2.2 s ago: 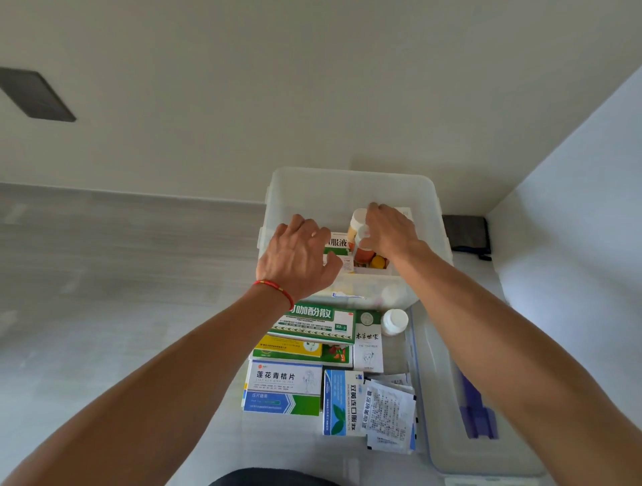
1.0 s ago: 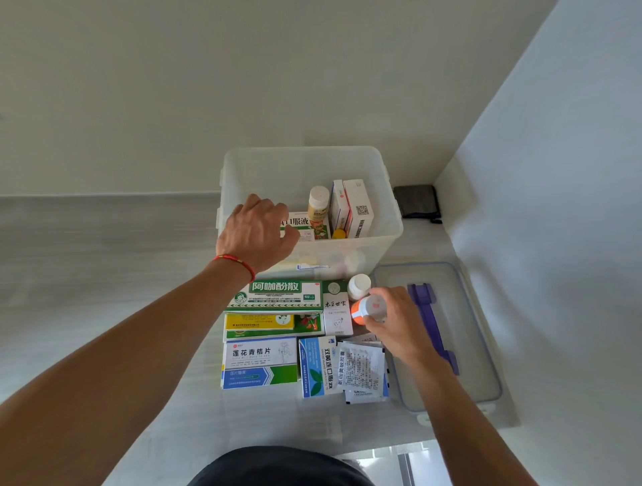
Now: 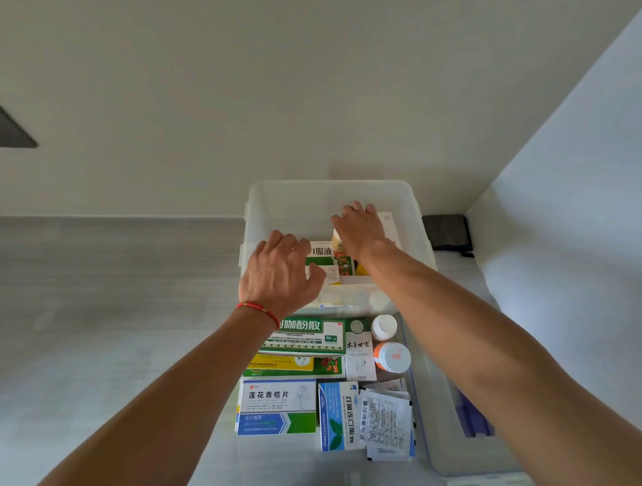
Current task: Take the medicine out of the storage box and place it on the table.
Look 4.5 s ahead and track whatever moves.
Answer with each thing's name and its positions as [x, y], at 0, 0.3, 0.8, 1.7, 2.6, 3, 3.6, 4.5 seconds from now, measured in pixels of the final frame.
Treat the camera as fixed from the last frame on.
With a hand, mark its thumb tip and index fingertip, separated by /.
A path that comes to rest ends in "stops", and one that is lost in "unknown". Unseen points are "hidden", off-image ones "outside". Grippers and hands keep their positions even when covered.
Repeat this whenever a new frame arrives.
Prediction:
white bottle with pale yellow label: [339, 243] [336, 239] [390, 337] [362, 335] stops
white medicine box with blue stripe and barcode: [365, 239] [365, 239] [365, 239] [365, 239] [369, 209] [324, 378] [299, 412] [299, 412]
left hand: [310, 264]/[300, 259] [308, 263]/[296, 263] [311, 264]/[300, 263] [308, 264]/[299, 263] [318, 261]/[307, 248] [306, 411]/[301, 330] [296, 344]/[306, 331] [295, 275]/[292, 262]
right hand: [353, 240]/[342, 226] [349, 236]/[348, 223] [396, 345]/[400, 313] [379, 241]/[378, 232] [385, 232]/[378, 177] [363, 406]/[361, 350] [399, 258]/[390, 241] [415, 241]/[394, 187]

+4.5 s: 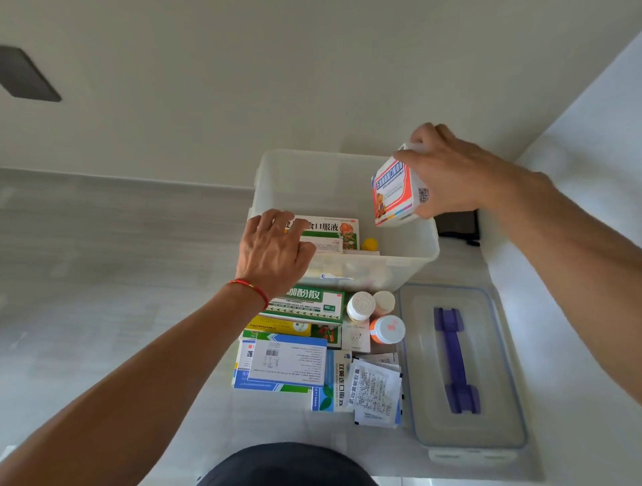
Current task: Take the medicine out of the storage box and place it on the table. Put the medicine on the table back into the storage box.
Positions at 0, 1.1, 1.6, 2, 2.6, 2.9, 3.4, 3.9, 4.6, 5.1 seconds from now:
red and white medicine box with cartoon bear: [398, 188] [289, 356] stops
small yellow bottle: [370, 245] [370, 245] [370, 245] [368, 234] [364, 212] [239, 288] outside outside outside hidden
left hand: [300, 240]/[298, 230] [255, 341]/[261, 310] [296, 226]/[299, 221] [301, 228]/[298, 223] [313, 224]/[313, 205] [251, 303]/[244, 266] outside outside outside [85, 365]/[90, 320]
right hand: [420, 216]/[404, 161] [322, 372]/[322, 332] [374, 217]/[366, 212] [366, 246]/[363, 241] [372, 218]/[367, 200] [243, 291]/[237, 266] outside outside outside [158, 361]/[163, 353]

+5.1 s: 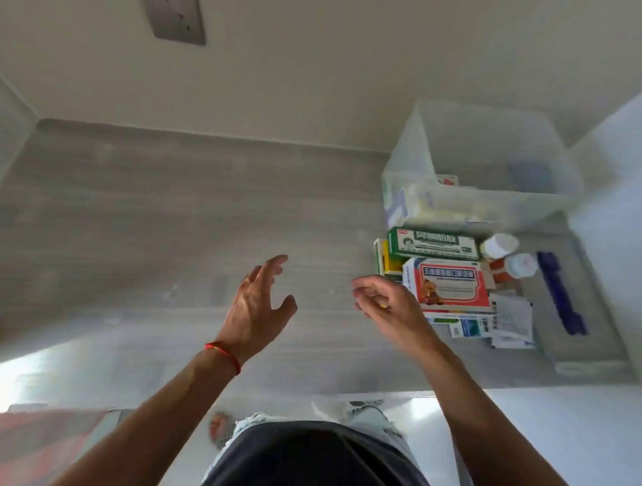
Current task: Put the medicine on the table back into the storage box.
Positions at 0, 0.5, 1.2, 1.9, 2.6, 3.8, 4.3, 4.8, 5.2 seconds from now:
red and white medicine box with cartoon bear: [449, 285] [446, 286] [451, 283] [549, 134] [493, 177] [486, 173] stops
long green and white medicine box with portrait: [433, 245] [433, 245] [433, 245] [433, 245] [433, 245] [433, 245] [426, 244] [452, 242] [507, 139]
left hand: [290, 300]/[286, 259] [418, 281]/[425, 278] [431, 275]/[424, 265] [476, 150]/[473, 140] [471, 163]/[457, 159] [470, 153]/[482, 144] [408, 246]/[395, 240] [424, 219]/[418, 224] [436, 137]/[422, 129]
right hand: [357, 293]/[352, 288] [477, 287]/[477, 279] [482, 284]/[488, 269] [604, 122]/[609, 94] [511, 155]/[521, 134] [535, 176]/[535, 176] [466, 260]/[457, 239] [476, 268]/[479, 227] [528, 163]/[536, 124]

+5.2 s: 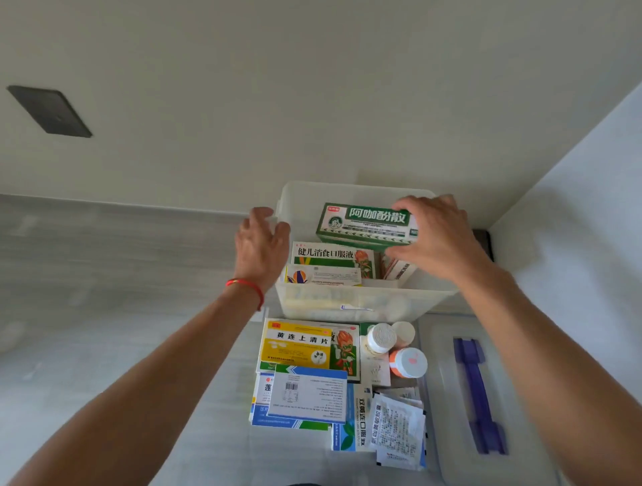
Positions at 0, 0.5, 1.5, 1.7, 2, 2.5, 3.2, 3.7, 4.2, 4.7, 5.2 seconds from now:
white medicine box with blue stripe and barcode: [308, 394] [308, 394] [300, 391] [296, 391] [294, 399] stops
long green and white medicine box with portrait: [367, 225] [320, 241] [331, 251] stops
blue and white medicine box with green leaves: [353, 420] [353, 420] [353, 420] [353, 420] [347, 416] [353, 406] [398, 242] [385, 256] stops
left hand: [280, 225]/[274, 215] [287, 225]/[280, 222] [261, 386]/[260, 375] [269, 383]/[260, 372] [269, 390]/[261, 368] [272, 387]/[265, 356] [341, 242]/[342, 234] [320, 250]/[312, 242] [320, 249]/[311, 241] [284, 300]/[288, 279] [268, 398]/[273, 395]
right hand: [386, 253]/[395, 210] [343, 253]/[344, 231] [317, 420]/[315, 359] [310, 425]/[310, 364] [336, 453]/[338, 374] [351, 446]/[352, 366] [409, 217]/[413, 224] [385, 228]/[385, 223] [398, 239]/[390, 231] [417, 295]/[408, 295] [314, 396]/[316, 389]

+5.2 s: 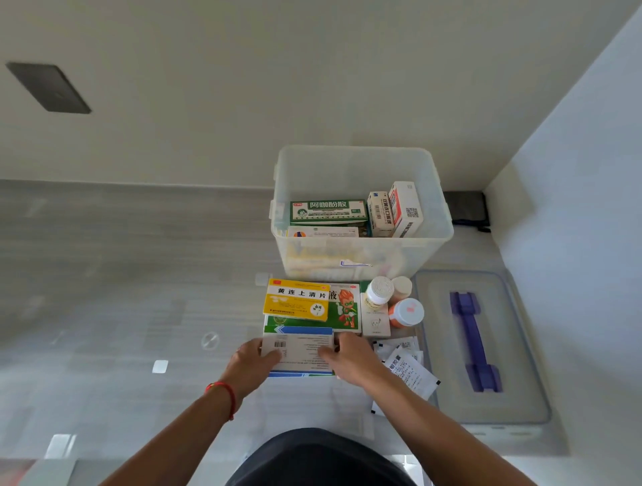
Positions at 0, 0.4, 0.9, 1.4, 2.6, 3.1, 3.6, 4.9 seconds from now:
white medicine box with blue stripe and barcode: [299, 350] [303, 351] [338, 262] [343, 194] [318, 224] stops
white medicine box with blue and green band: [297, 374] [302, 374] [323, 274] [343, 176] [318, 217] stops
yellow medicine box: [297, 300] [297, 300] [297, 300] [297, 300] [297, 300] [304, 312] [362, 172] [317, 202]
left hand: [277, 350]/[281, 348] [279, 351]/[279, 336] [308, 276]/[296, 239] [293, 187]/[294, 166] [267, 304]/[264, 287] [272, 316]/[281, 303] [275, 199]/[270, 179] [261, 297]/[259, 295]
right hand: [319, 346]/[321, 342] [324, 351]/[322, 338] [371, 267]/[375, 246] [363, 202]/[363, 176] [346, 275]/[339, 277] [330, 312]/[326, 304] [392, 180]/[389, 172] [347, 271]/[337, 273]

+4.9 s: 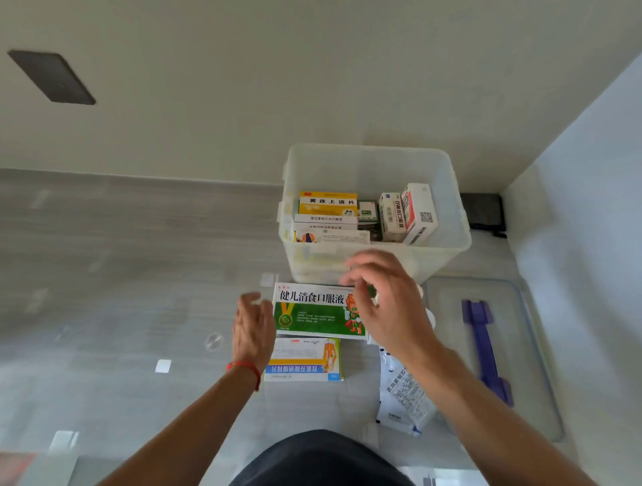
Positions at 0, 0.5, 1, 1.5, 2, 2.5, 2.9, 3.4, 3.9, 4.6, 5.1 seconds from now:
white, yellow and blue medicine box with orange figure: [303, 360] [303, 361] [336, 260] [333, 194] [331, 200] [330, 200] [330, 200] [330, 200] [330, 200] hidden hidden
large green and white medicine box with cartoon child: [319, 311] [319, 311] [319, 311] [319, 311] [319, 311] [319, 311] [316, 315] [315, 331] [353, 238] [368, 204] [367, 203]
left hand: [267, 301]/[265, 298] [273, 362]/[278, 352] [276, 257]/[285, 246] [310, 209]/[296, 185] [309, 213]/[298, 189] [295, 322]/[285, 288] [295, 347]/[293, 300] [290, 364]/[299, 312] [318, 287]/[321, 217] [343, 230]/[351, 190] [358, 214]/[369, 201]
right hand: [357, 280]/[347, 283] [335, 366]/[328, 363] [381, 274]/[396, 258] [360, 192]/[367, 190] [359, 203]/[360, 208] [395, 317]/[388, 317] [364, 350]/[360, 350] [367, 338]/[357, 340] [456, 211]/[446, 209] [449, 201]/[437, 206] [462, 227]/[452, 223]

